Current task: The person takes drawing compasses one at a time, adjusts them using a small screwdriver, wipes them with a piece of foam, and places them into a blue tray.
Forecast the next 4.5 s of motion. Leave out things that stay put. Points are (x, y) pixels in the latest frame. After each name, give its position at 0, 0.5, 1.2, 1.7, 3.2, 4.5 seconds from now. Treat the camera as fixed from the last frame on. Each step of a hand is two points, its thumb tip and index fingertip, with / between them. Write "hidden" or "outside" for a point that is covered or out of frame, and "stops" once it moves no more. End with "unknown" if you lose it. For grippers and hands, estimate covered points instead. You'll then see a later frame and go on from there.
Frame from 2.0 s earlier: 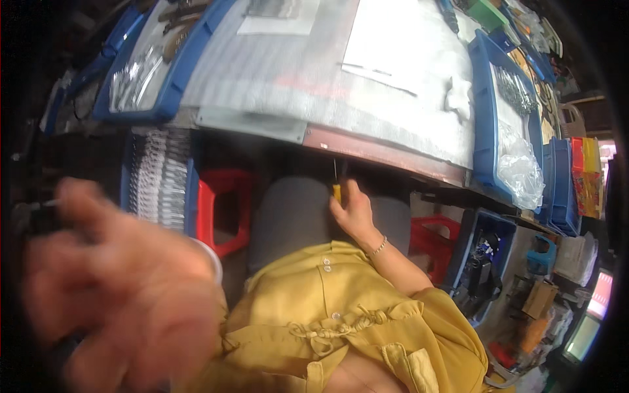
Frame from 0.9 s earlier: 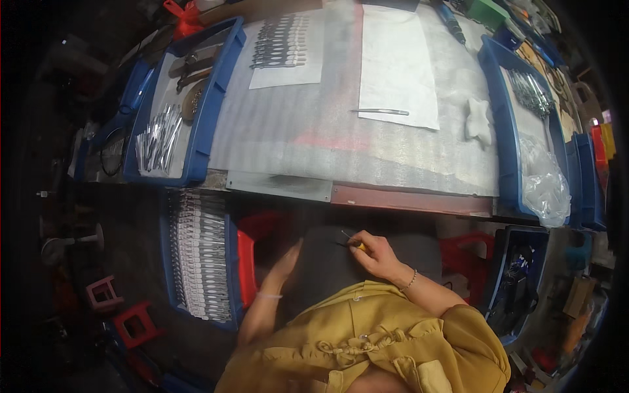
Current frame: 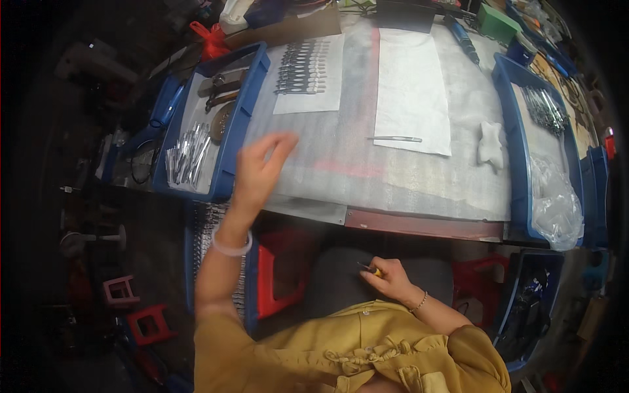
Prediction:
small yellow-handled screwdriver: (372, 269) (373, 267) (377, 257) (373, 261) (369, 290) (369, 290)
metal drawing compass with white head: (301, 92) (305, 91) (318, 224) (334, 292) (363, 282) (350, 298)
white foam piece: (490, 144) (490, 144) (490, 144) (490, 144) (490, 144) (371, 276)
left hand: (287, 144)/(291, 133) (291, 92)/(297, 90) (312, 223)/(316, 212) (331, 296)/(336, 287) (366, 289)/(369, 289) (352, 300)/(356, 299)
right hand: (362, 276)/(371, 272) (359, 278)/(363, 272) (372, 261)/(375, 253) (374, 259)/(377, 252) (484, 148)/(500, 122) (366, 288)/(365, 268)

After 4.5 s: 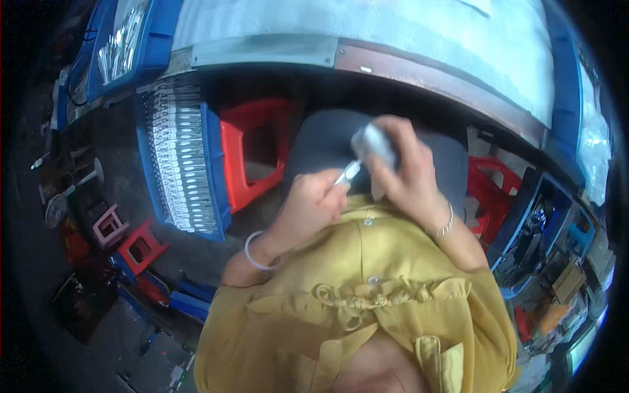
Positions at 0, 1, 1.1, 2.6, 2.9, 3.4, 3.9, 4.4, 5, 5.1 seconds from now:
metal drawing compass with white head: (342, 179) (344, 170) (344, 169) (342, 165) (339, 167) (346, 173) (344, 174) (341, 174) (335, 165) (334, 163)
white foam piece: (372, 148) (363, 141) (365, 140) (393, 139) (396, 143) (389, 171) (365, 191) (375, 165) (556, 43) (555, 41)
left hand: (344, 181)/(350, 180) (347, 177)/(355, 170) (349, 177)/(356, 170) (342, 176)/(350, 165) (340, 176)/(347, 164) (348, 178)/(359, 173) (347, 180)/(360, 175) (344, 181)/(355, 179) (338, 177)/(348, 167) (338, 177)/(346, 165)
right hand: (366, 166)/(365, 136) (375, 156)/(371, 115) (368, 153)/(366, 116) (375, 143)/(393, 125) (367, 152)/(373, 137) (363, 163)/(362, 143) (352, 180)/(343, 166) (354, 175)/(350, 162) unknown

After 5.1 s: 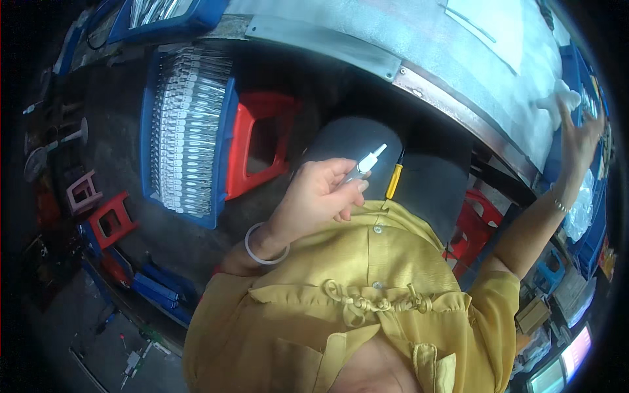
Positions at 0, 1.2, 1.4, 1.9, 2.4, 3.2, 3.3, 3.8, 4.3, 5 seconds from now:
small yellow-handled screwdriver: (396, 175) (397, 172) (396, 169) (390, 168) (388, 161) (398, 166) (399, 165) (396, 163) (386, 154) (395, 162)
metal drawing compass with white head: (358, 171) (360, 154) (361, 153) (362, 155) (363, 154) (357, 152) (358, 151) stops
white foam piece: (560, 102) (547, 98) stops
left hand: (361, 184)/(367, 175) (362, 158)/(372, 166) (365, 157)/(372, 168) (366, 160)/(360, 163) (367, 160)/(359, 161) (361, 153)/(361, 166) (362, 153)/(360, 163) (363, 156)/(357, 159) (364, 153)/(359, 156) (363, 151)/(362, 161)
right hand: (560, 100)/(578, 113) (398, 192)/(399, 170) (401, 193)/(399, 169) (397, 183)/(393, 169) (392, 181)/(386, 163) (403, 192)/(400, 167) (405, 186)/(402, 165) (399, 174)/(394, 158) (392, 173)/(386, 154) (404, 187)/(398, 163)

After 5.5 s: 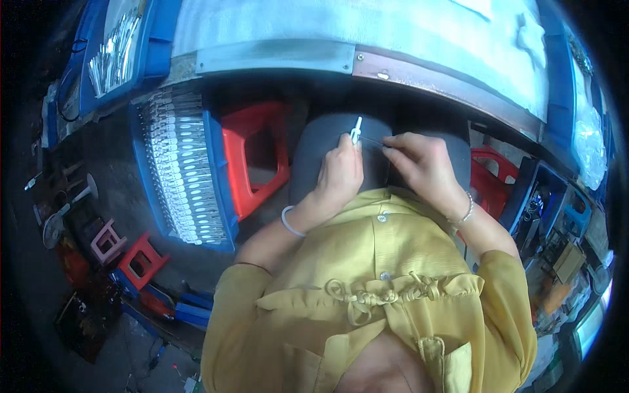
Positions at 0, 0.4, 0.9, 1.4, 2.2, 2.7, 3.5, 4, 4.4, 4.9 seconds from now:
small yellow-handled screwdriver: (385, 145) (376, 149) (389, 151) (392, 153) (387, 145) (377, 146) (400, 129) stops
metal drawing compass with white head: (354, 141) (357, 145) (355, 140) (351, 143) (353, 143) (353, 143) (358, 158) (357, 162) (349, 172) (347, 178)
left hand: (357, 146)/(352, 150) (357, 149)/(354, 152) (357, 143)/(356, 150) (355, 144)/(356, 153) (356, 145)/(353, 147) (355, 147)/(353, 149) (367, 166)/(374, 150) (352, 168)/(354, 162) (345, 177)/(346, 167) (343, 184)/(344, 173)
right hand: (392, 155)/(389, 144) (396, 170)/(382, 147) (399, 169)/(393, 150) (404, 158)/(394, 142) (392, 147)/(387, 142) (385, 160)/(378, 145) (359, 181)/(354, 180) (346, 187)/(364, 202) (339, 195)/(354, 208) (339, 201)/(353, 213)

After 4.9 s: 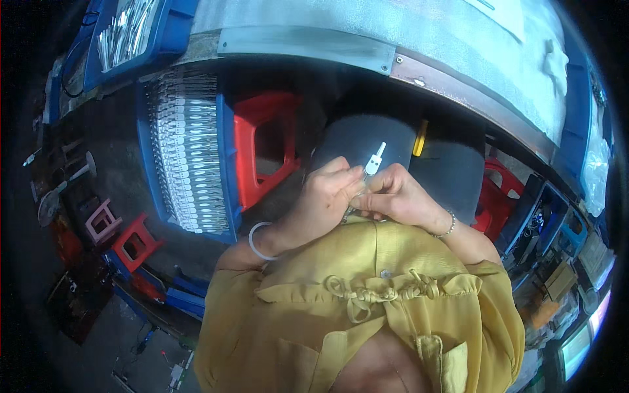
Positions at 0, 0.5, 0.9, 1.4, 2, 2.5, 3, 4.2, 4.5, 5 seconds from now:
small yellow-handled screwdriver: (422, 134) (422, 134) (422, 134) (422, 134) (422, 134) (422, 134) (422, 134) (428, 166) (413, 169) (411, 168)
metal drawing compass with white head: (366, 179) (363, 177) (364, 161) (362, 171) (361, 177) (361, 163) (361, 172) (367, 161) (369, 156) (368, 155)
left hand: (361, 184)/(362, 173) (358, 180)/(359, 170) (357, 162)/(359, 149) (353, 175)/(356, 161) (353, 180)/(357, 168) (356, 164)/(357, 151) (349, 174)/(354, 162) (374, 160)/(380, 171) (374, 158)/(380, 166) (372, 158)/(373, 161)
right hand: (355, 202)/(368, 215) (354, 199)/(365, 211) (351, 180)/(359, 192) (350, 191)/(363, 205) (350, 198)/(364, 210) (352, 180)/(353, 187) (349, 190)/(355, 201) (430, 182)/(424, 165) (421, 193)/(415, 169) (418, 185)/(409, 158)

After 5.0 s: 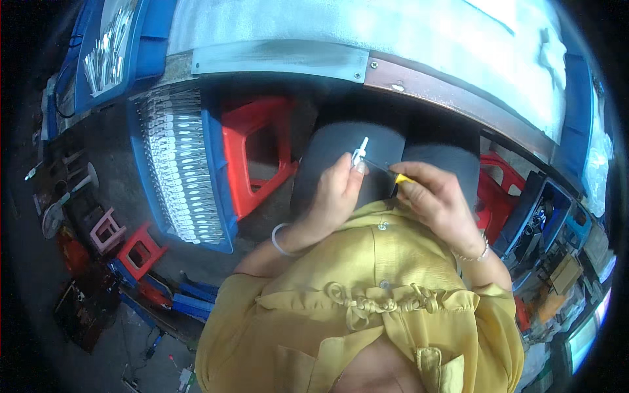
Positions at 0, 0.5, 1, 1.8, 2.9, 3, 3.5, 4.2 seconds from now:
small yellow-handled screwdriver: (398, 177) (382, 169) (393, 170) (391, 173) (389, 166) (391, 166) (402, 148) (402, 148)
metal drawing compass with white head: (357, 162) (361, 158) (358, 156) (352, 157) (351, 149) (354, 150) (350, 185) (344, 196)
white foam piece: (552, 56) (552, 56) (552, 56) (552, 56) (552, 56) (552, 56) (552, 56) (388, 167)
left hand: (360, 165)/(362, 168) (362, 166)/(356, 165) (359, 160)/(357, 163) (359, 158)/(358, 166) (355, 153)/(350, 155) (358, 155)/(354, 156) (342, 172)/(368, 181) (371, 207)/(376, 182)
right hand: (407, 193)/(397, 165) (399, 190)/(384, 166) (393, 178)/(387, 166) (402, 186)/(395, 167) (386, 172)/(381, 155) (389, 174)/(381, 163) (556, 67)/(571, 64) (383, 200)/(380, 167)

